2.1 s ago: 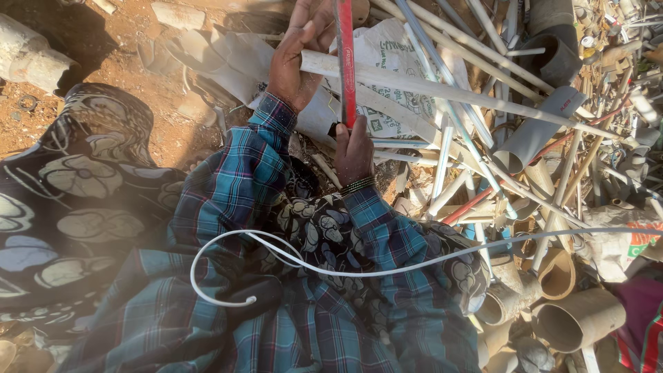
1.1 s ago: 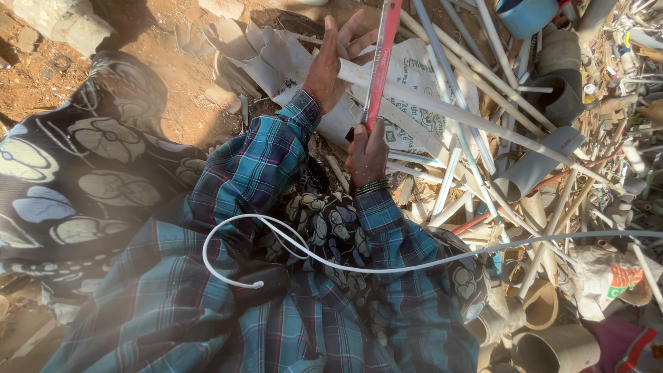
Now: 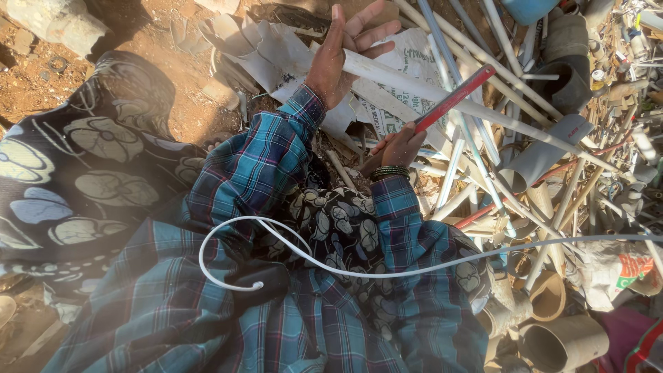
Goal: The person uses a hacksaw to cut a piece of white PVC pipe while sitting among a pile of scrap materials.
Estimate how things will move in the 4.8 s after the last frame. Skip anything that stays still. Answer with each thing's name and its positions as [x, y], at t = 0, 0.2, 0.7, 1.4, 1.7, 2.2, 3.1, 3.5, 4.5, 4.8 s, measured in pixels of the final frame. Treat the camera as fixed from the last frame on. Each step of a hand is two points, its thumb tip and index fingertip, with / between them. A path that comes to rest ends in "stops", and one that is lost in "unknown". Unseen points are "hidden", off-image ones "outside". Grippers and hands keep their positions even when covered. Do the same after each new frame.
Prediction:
red hacksaw: [435, 112] [378, 88] [365, 80] [415, 82] [407, 75] [461, 132] [497, 99] [483, 82] [418, 67] [461, 92]
long white PVC pipe: [485, 114] [479, 109] [483, 111] [482, 117] [482, 114] [504, 130] [521, 90] [537, 98] [512, 87] [507, 88]
left hand: [336, 17]/[379, 4] [330, 15]/[371, 3] [342, 21]/[374, 8] [334, 30]/[366, 18] [339, 25]/[364, 13] [384, 86]/[413, 26] [354, 64]/[392, 27] [412, 89]/[414, 40] [378, 71]/[385, 43] [372, 76]/[373, 42]
right hand: [410, 118]/[403, 124] [351, 132]/[352, 132] [354, 128]/[356, 126] [389, 104]/[383, 113] [382, 108]/[379, 114] [453, 128]/[448, 125] [495, 104]/[483, 89] [457, 111]/[449, 111] [399, 115]/[396, 118] [438, 115]/[429, 121]

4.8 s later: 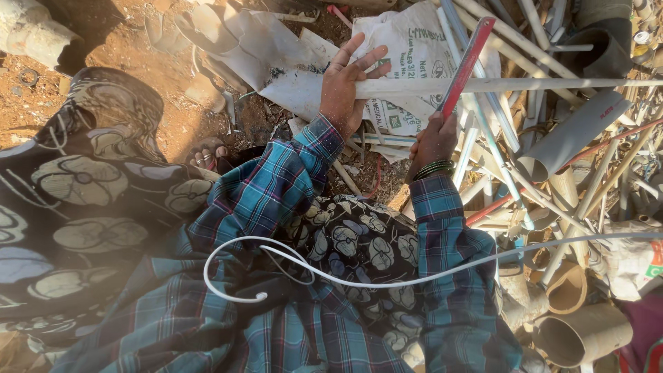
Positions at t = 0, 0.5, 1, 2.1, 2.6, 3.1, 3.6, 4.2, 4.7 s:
red hacksaw: [458, 87] [428, 78] [394, 69] [443, 76] [421, 75] [374, 70] [390, 64] [452, 91] [406, 63]
long white PVC pipe: [508, 84] [500, 79] [485, 81] [485, 84] [481, 85] [478, 86] [482, 86] stops
left hand: [361, 73]/[362, 35] [350, 53]/[355, 18] [336, 33]/[344, 6] [350, 44]/[350, 7] [359, 51]/[344, 3] [350, 45]/[338, 6] [351, 49]/[344, 9] [352, 53]/[349, 12] [343, 29]/[366, 14]
right hand: [434, 113]/[425, 119] [404, 122]/[401, 126] [376, 123]/[388, 120] [419, 101]/[414, 110] [394, 109]/[393, 114] [367, 124]/[378, 120] [379, 118]/[386, 116] [431, 104]/[426, 110] [387, 113]/[388, 115]

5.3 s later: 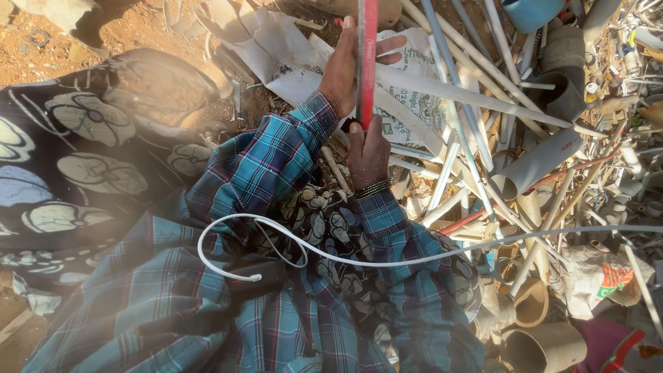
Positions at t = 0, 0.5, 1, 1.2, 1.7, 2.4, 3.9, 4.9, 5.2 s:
red hacksaw: [368, 66] [428, 66] [427, 67] [391, 67] [430, 69] [431, 65] [407, 74] [391, 75] [385, 75]
left hand: [347, 24]/[381, 16] [374, 36]/[392, 21] [373, 42]/[380, 13] [376, 47]/[374, 7] [373, 65]/[354, 12] [382, 74]/[365, 5] [365, 67]/[357, 26] [373, 83]/[358, 22] [362, 50]/[355, 14]
right hand: [358, 123]/[364, 123] [398, 110]/[395, 109] [395, 110]/[391, 111] [376, 113]/[378, 113] [398, 111]/[395, 116] [397, 107]/[396, 112] [384, 119]/[382, 123] [381, 122]/[376, 126] [375, 126]/[371, 129]

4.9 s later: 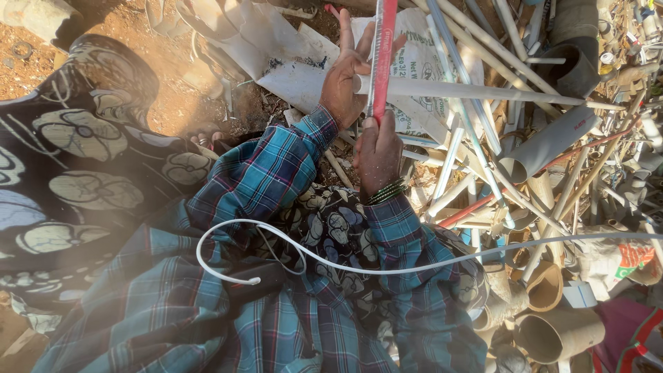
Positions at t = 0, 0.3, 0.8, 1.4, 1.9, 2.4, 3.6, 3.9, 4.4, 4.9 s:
red hacksaw: [382, 64] [376, 64] [410, 61] [402, 61] [370, 65] [391, 62] [393, 61] [386, 61] [368, 66] [390, 64]
left hand: [364, 73]/[345, 9] [349, 40]/[340, 1] [340, 40]/[363, 11] [331, 40]/[358, 10] [326, 32]/[355, 1] [332, 36]/[355, 5] [329, 36]/[360, 2] [325, 40]/[358, 0] [321, 32]/[357, 2] [319, 32]/[346, 5]
right hand: [375, 115]/[370, 118] [369, 119]/[366, 122] [389, 108]/[384, 110] [385, 111]/[379, 113] [370, 119]/[366, 120] [381, 114]/[375, 119] [380, 111]/[377, 114] [376, 114]/[372, 118] [367, 118]/[369, 117] [376, 114]/[370, 121]

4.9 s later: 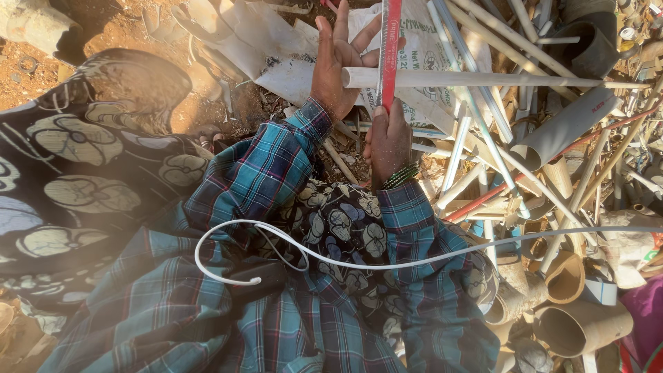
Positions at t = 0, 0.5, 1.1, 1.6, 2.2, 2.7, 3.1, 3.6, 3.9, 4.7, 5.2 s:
red hacksaw: [391, 56] [405, 55] [397, 53] [394, 56] [422, 52] [394, 54] [391, 54] [364, 55] [378, 52] [378, 56] [450, 57]
left hand: [316, 26]/outside [342, 29]/outside [359, 42]/[358, 10] [353, 39]/[355, 14] [357, 38]/[370, 3] [347, 35]/[376, 9] [338, 30]/[362, 7] [330, 28]/[360, 3] [336, 29]/[357, 6] [340, 30]/[365, 5] [314, 49]/[321, 41]
right hand: [378, 108]/[372, 115] [385, 100]/[382, 102] [381, 100]/[387, 95] [380, 106]/[385, 101] [400, 102]/[393, 104] [388, 104]/[391, 102] [388, 107]/[391, 107] [369, 117]/[376, 118] [379, 110]/[386, 108] [370, 113]/[379, 105] [422, 98]/[416, 101]

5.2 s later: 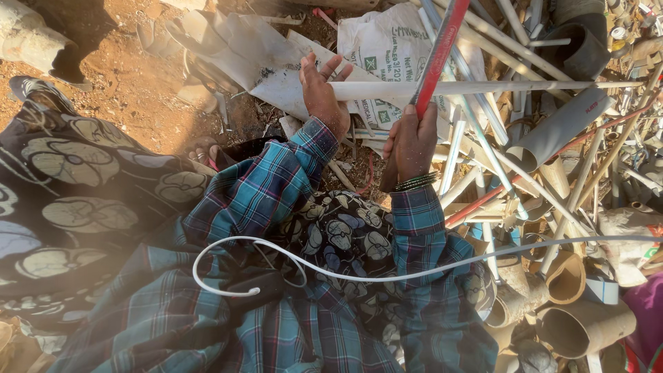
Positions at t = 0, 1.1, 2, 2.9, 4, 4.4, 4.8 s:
red hacksaw: [435, 64] [433, 78] [452, 69] [448, 75] [388, 53] [369, 53] [366, 44]
long white PVC pipe: [482, 88] [484, 86] [486, 86] [481, 85] [467, 90] [454, 93] [460, 98]
left hand: [305, 62]/[312, 54] [312, 51]/[327, 43] [325, 32]/outside [328, 33]/[350, 5] [306, 17]/outside [316, 23]/outside [333, 38]/[351, 17]
right hand: [411, 105]/[405, 108] [422, 109]/[418, 109] [434, 100]/[425, 108] [424, 102]/[422, 106] [382, 101]/[387, 99] [360, 101]/[365, 102] [367, 93]/[370, 98]

